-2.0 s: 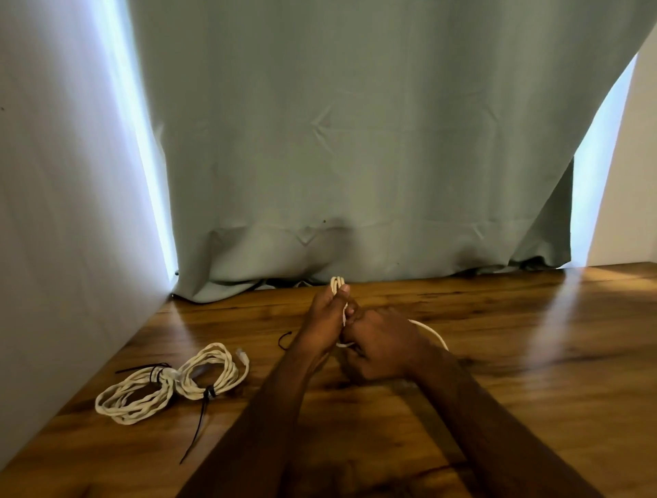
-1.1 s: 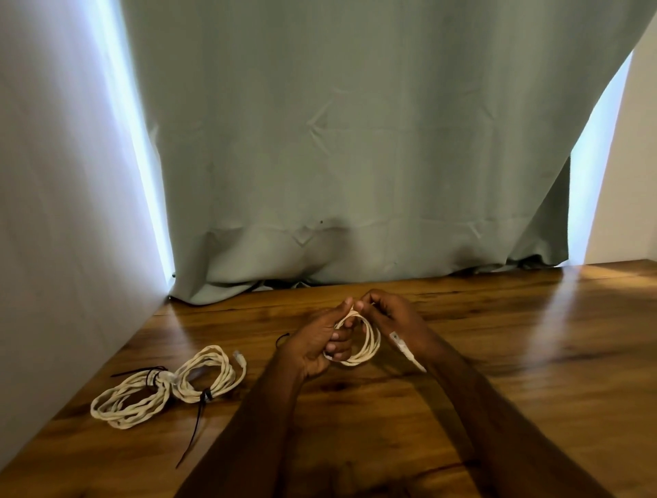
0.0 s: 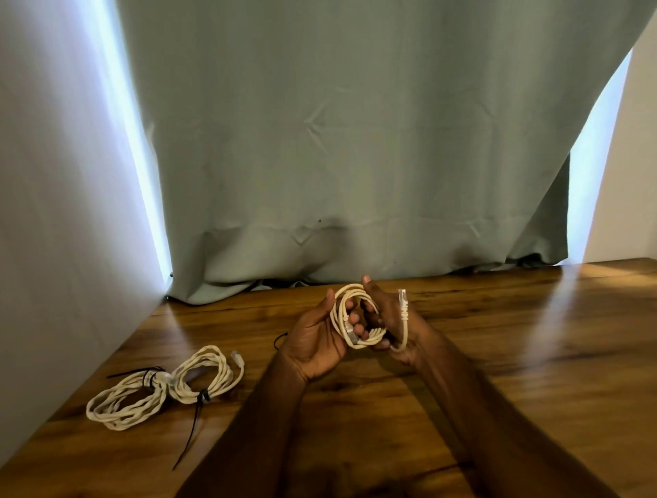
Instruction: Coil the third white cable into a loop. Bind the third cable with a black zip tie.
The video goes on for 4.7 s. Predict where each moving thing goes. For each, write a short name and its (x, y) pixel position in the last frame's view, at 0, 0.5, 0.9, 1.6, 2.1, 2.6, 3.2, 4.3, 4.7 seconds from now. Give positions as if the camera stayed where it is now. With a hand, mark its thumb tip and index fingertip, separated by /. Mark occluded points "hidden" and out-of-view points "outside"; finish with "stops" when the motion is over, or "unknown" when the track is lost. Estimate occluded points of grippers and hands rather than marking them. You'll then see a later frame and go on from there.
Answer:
white network cable: (356, 316) (343, 313) (334, 296) (316, 298) (343, 302) (359, 336) (359, 331) (351, 333) (274, 314)
left hand: (344, 295)/(360, 309) (315, 281)/(329, 304) (313, 284)/(332, 280) (302, 285)/(310, 287) (349, 301)/(362, 302) (349, 301)/(357, 322) (354, 305)/(367, 324) (342, 301)/(346, 320) (260, 291)/(268, 295)
right hand: (361, 277)/(349, 308) (369, 289)/(363, 304) (354, 321)/(355, 294) (345, 329)/(334, 322) (331, 322)/(336, 326) (349, 306)/(353, 297) (378, 276)/(368, 313) (346, 297)/(344, 307) (306, 294)/(297, 288)

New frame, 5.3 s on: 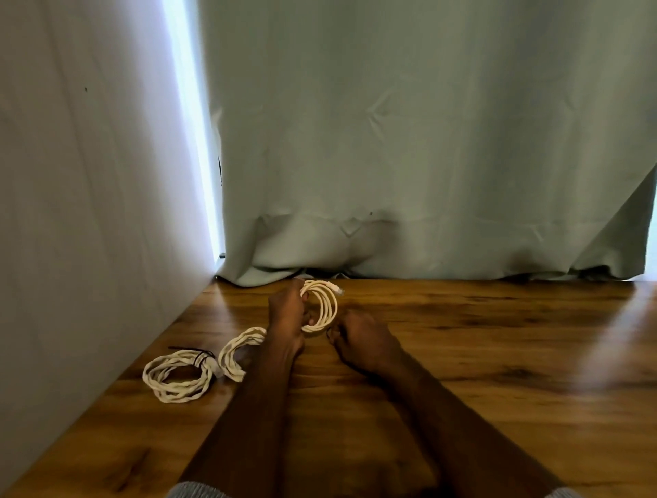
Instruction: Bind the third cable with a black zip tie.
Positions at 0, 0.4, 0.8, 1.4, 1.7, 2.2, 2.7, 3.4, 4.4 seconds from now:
white network cable: (319, 306) (338, 314) (343, 320) (347, 309) (356, 309) (359, 309) (355, 314) (349, 309) (362, 327)
black zip tie: (354, 322) (369, 316) (387, 320) (358, 318) (362, 304) (375, 306) (368, 296) (362, 294) (369, 300)
left hand: (306, 281)/(315, 285) (325, 287)/(332, 295) (333, 292)/(338, 300) (332, 286)/(340, 293) (345, 288)/(347, 297) (352, 288)/(364, 296) (351, 289)/(358, 304) (337, 285)/(348, 293) (361, 298)/(368, 310)
right hand: (331, 328)/(333, 331) (376, 304)/(367, 302) (374, 317)/(369, 314) (357, 323)/(361, 316) (356, 312)/(356, 307) (360, 311)/(378, 307) (363, 302)/(370, 295) (352, 304)/(352, 302) (359, 297)/(357, 297)

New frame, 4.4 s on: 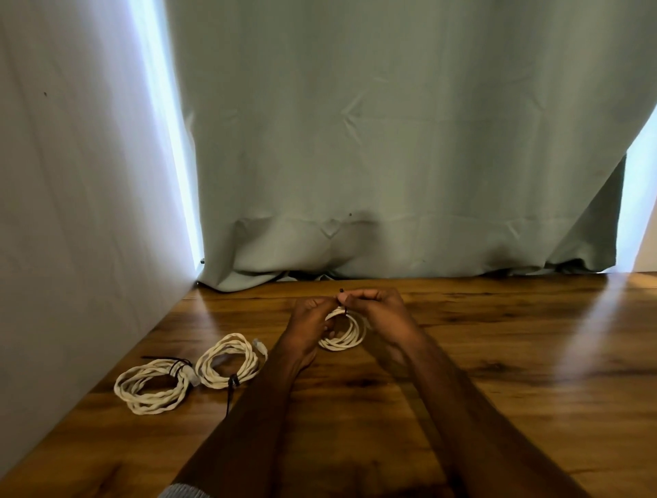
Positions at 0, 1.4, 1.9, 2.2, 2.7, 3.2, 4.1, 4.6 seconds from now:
white network cable: (342, 329) (354, 332) (353, 326) (354, 326) (358, 327) (353, 332) stops
black zip tie: (343, 302) (363, 298) (353, 295) (354, 295) (369, 295) (356, 299) stops
left hand: (340, 299)/(347, 312) (367, 306)/(358, 307) (355, 300)/(356, 301) (355, 303)/(356, 301) (359, 305)/(361, 304) (356, 304)/(359, 303) (357, 305)/(358, 304) (358, 307)/(360, 308)
right hand: (338, 298)/(336, 299) (360, 297)/(358, 296) (363, 299)/(356, 293) (361, 297)/(367, 287) (371, 290)/(374, 286) (356, 299)/(354, 290) (362, 305)/(361, 297) (362, 307)/(361, 300)

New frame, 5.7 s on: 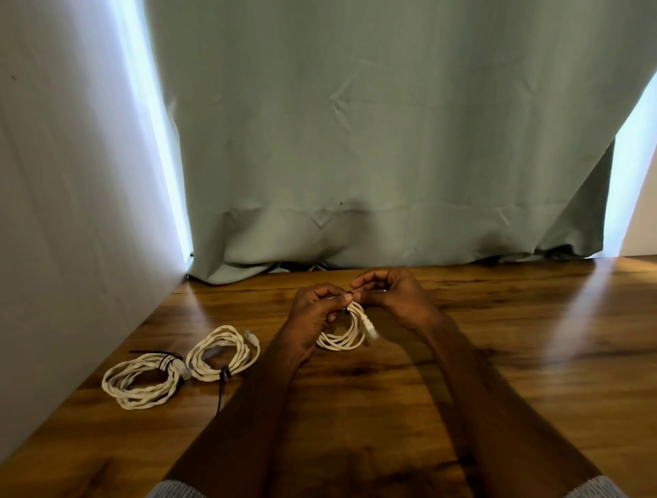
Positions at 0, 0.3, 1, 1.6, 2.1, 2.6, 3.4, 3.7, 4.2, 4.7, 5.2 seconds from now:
white network cable: (341, 324) (339, 322) (342, 314) (347, 312) (339, 315) (348, 313) (350, 319) (351, 314) (357, 316) stops
black zip tie: (351, 292) (346, 291) (352, 284) (357, 281) (346, 289) (359, 282) (356, 289) (360, 280) stops
left hand: (349, 298)/(352, 298) (347, 297)/(348, 297) (353, 291)/(351, 283) (354, 294)/(354, 286) (343, 291)/(345, 286) (356, 292)/(355, 284) (351, 289)/(358, 286) (354, 286)/(356, 280) (365, 295)/(363, 280) (362, 294)/(364, 289) (357, 295)/(361, 288)
right hand: (354, 299)/(353, 287) (352, 291)/(347, 285) (356, 273)/(353, 279) (363, 264)/(360, 271) (344, 290)/(343, 279) (361, 274)/(357, 282) (357, 279)/(358, 286) (362, 269)/(359, 277) (367, 271)/(364, 279) (364, 275)/(364, 283) (364, 273)/(360, 273)

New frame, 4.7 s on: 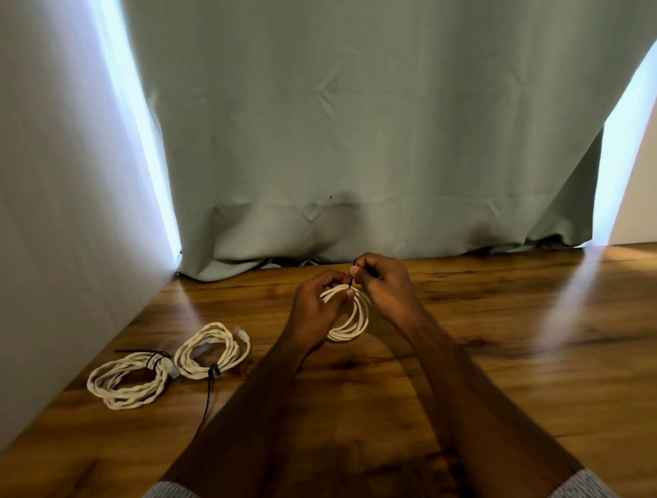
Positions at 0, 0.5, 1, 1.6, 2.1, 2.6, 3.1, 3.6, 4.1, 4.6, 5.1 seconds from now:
white network cable: (344, 312) (345, 311) (346, 317) (342, 320) (341, 323) (345, 328) (347, 333) (345, 330) (344, 326) (341, 315) (344, 317)
black zip tie: (351, 280) (349, 277) (350, 287) (346, 289) (345, 295) (346, 301) (355, 308) (353, 301) (349, 297) (343, 291) (343, 293)
left hand: (352, 288)/(353, 283) (347, 289)/(350, 282) (347, 293)/(352, 291) (343, 294)/(348, 293) (342, 297)/(348, 299) (347, 303)/(352, 303) (354, 311)/(359, 309) (349, 308)/(353, 304) (346, 303)/(351, 300) (336, 297)/(331, 293) (341, 295)/(340, 288)
right hand: (353, 269)/(353, 277) (353, 267)/(349, 267) (360, 281)/(352, 277) (355, 284)/(346, 284) (352, 295)/(341, 295) (352, 301)/(343, 300) (358, 311)/(354, 303) (360, 305)/(354, 297) (349, 300)/(346, 291) (342, 301)/(341, 287) (348, 296)/(346, 290)

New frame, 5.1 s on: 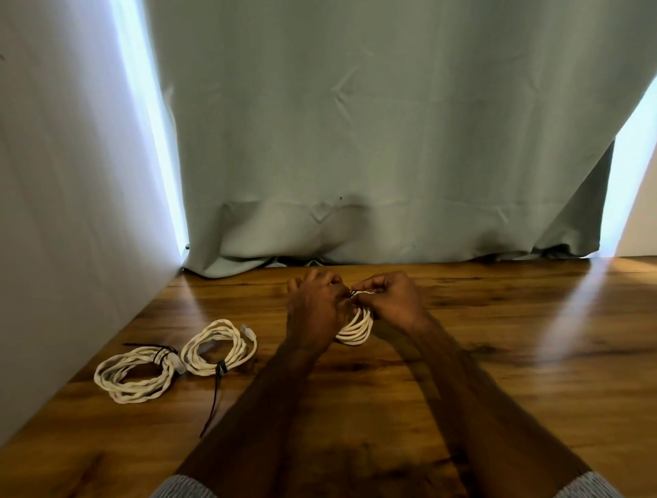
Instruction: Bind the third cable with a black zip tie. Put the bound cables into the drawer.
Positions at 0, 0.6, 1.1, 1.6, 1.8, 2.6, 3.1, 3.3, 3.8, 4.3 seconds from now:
white network cable: (352, 318) (353, 318) (350, 322) (308, 347) (313, 350) (401, 332) outside outside hidden hidden
black zip tie: (352, 294) (352, 294) (348, 302) (307, 326) (314, 330) (423, 314) outside outside hidden hidden
coiled white cable with long black tie: (218, 347) (218, 347) (218, 347) (218, 347) (220, 347) (331, 328) (562, 363) outside outside hidden
left hand: (350, 296)/(349, 289) (353, 298)/(344, 289) (331, 291)/(331, 291) (216, 329)/(199, 324) (222, 345)/(200, 339) (321, 324)/(312, 329) (537, 353)/(520, 358) outside outside unknown
right hand: (357, 298)/(355, 291) (354, 300)/(352, 292) (350, 306)/(350, 298) (308, 337)/(309, 325) (317, 340)/(316, 330) (414, 316)/(425, 315) outside outside unknown

